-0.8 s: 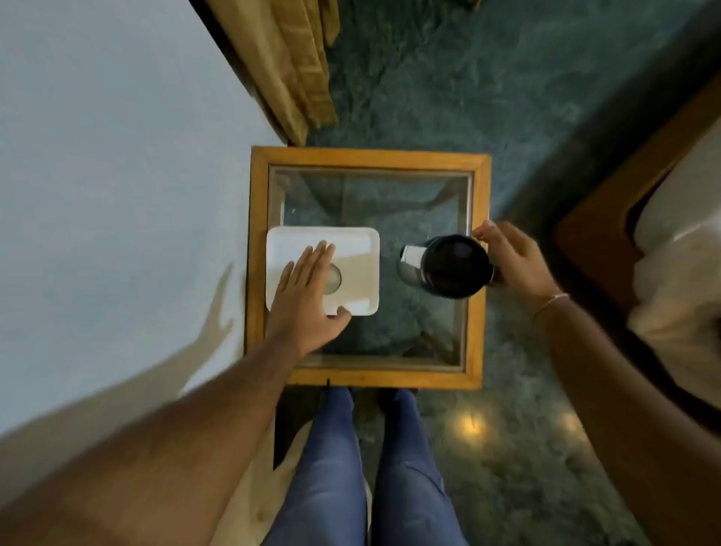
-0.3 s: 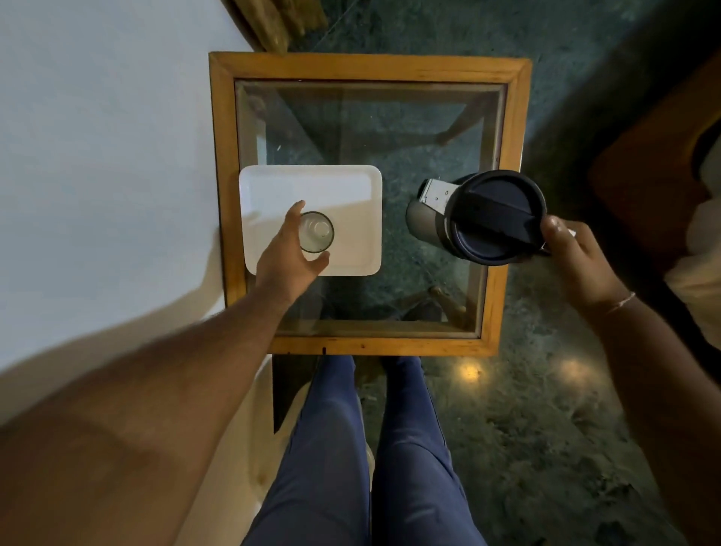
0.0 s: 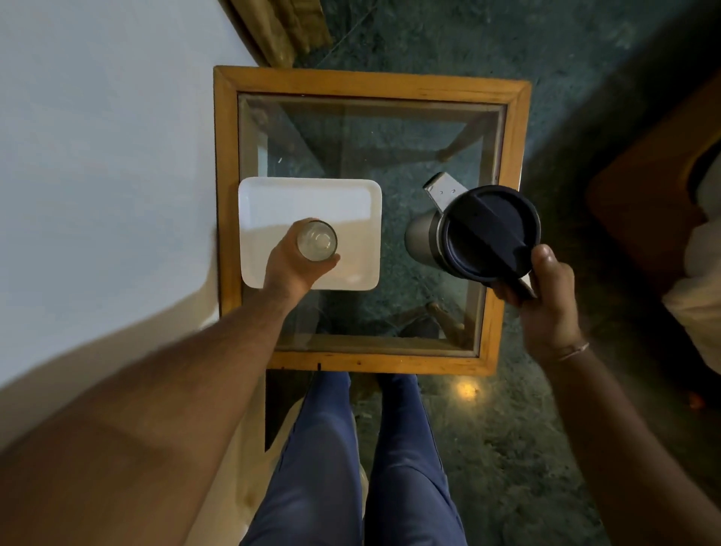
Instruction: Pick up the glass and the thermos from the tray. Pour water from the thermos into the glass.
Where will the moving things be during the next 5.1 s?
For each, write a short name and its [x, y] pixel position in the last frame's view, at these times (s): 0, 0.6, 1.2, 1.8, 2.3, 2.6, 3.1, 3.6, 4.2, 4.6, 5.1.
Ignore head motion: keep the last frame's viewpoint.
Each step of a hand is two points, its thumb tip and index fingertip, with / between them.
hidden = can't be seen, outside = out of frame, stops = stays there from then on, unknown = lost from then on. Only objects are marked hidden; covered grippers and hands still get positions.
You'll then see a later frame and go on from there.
clear drinking glass: [317, 241] [250, 189] hidden hidden hidden hidden hidden hidden hidden hidden hidden
left hand: [340, 252]/[317, 221] [347, 237]/[298, 168] unknown

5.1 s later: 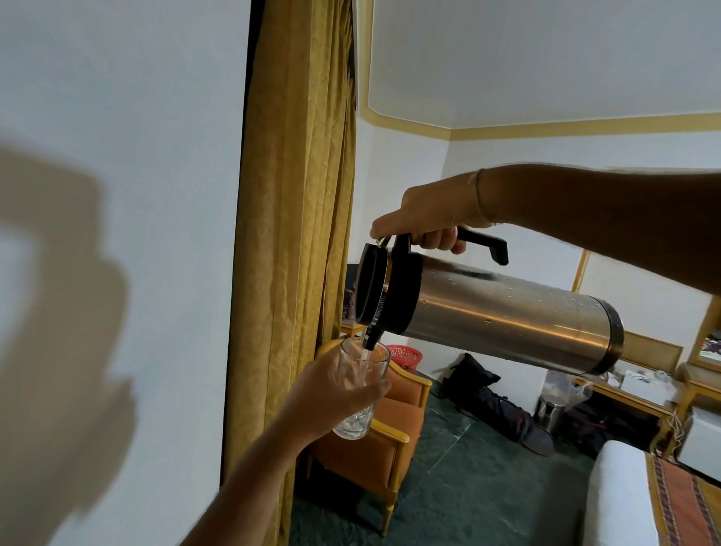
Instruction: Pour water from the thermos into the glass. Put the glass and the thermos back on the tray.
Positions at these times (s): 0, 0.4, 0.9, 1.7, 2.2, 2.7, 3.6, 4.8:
clear drinking glass: [359, 388] [360, 393] [357, 396] [355, 397] [363, 402] [362, 406] [352, 409] outside
steel thermos with black lid: [487, 310] [491, 313] [490, 312] [490, 306] [499, 326] [502, 336] [481, 360] outside
left hand: [389, 384]/[369, 370] [388, 388]/[370, 371] [387, 391]/[371, 373] [384, 391]/[367, 372] [391, 398]/[374, 371] [391, 405]/[374, 378] [385, 407]/[365, 379] outside
right hand: [375, 236]/[422, 233] [378, 238]/[427, 240] [378, 235]/[428, 232] [374, 225]/[427, 223] [390, 237]/[442, 238] [384, 254]/[437, 253] [405, 246]/[450, 269] outside

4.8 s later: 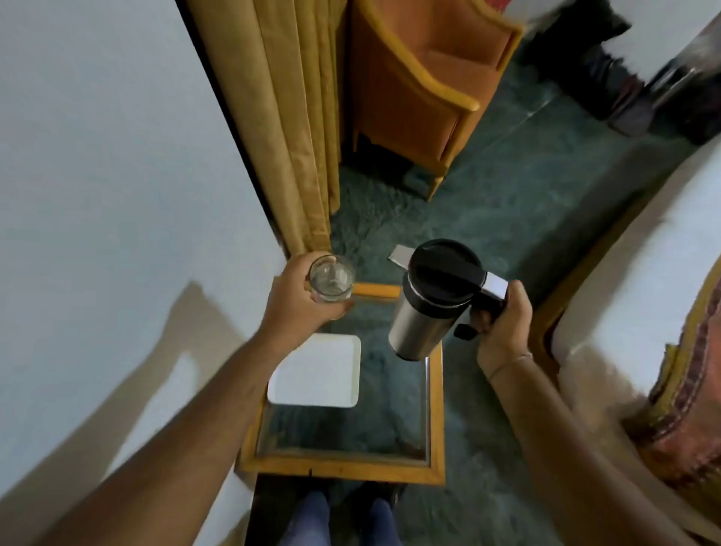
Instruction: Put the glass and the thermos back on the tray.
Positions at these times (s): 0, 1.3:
clear drinking glass: [330, 279] [319, 365]
steel thermos with black lid: [434, 297] [400, 356]
left hand: [353, 308]/[333, 264] [331, 372]/[318, 354]
right hand: [496, 293]/[487, 309] [433, 362]/[427, 367]

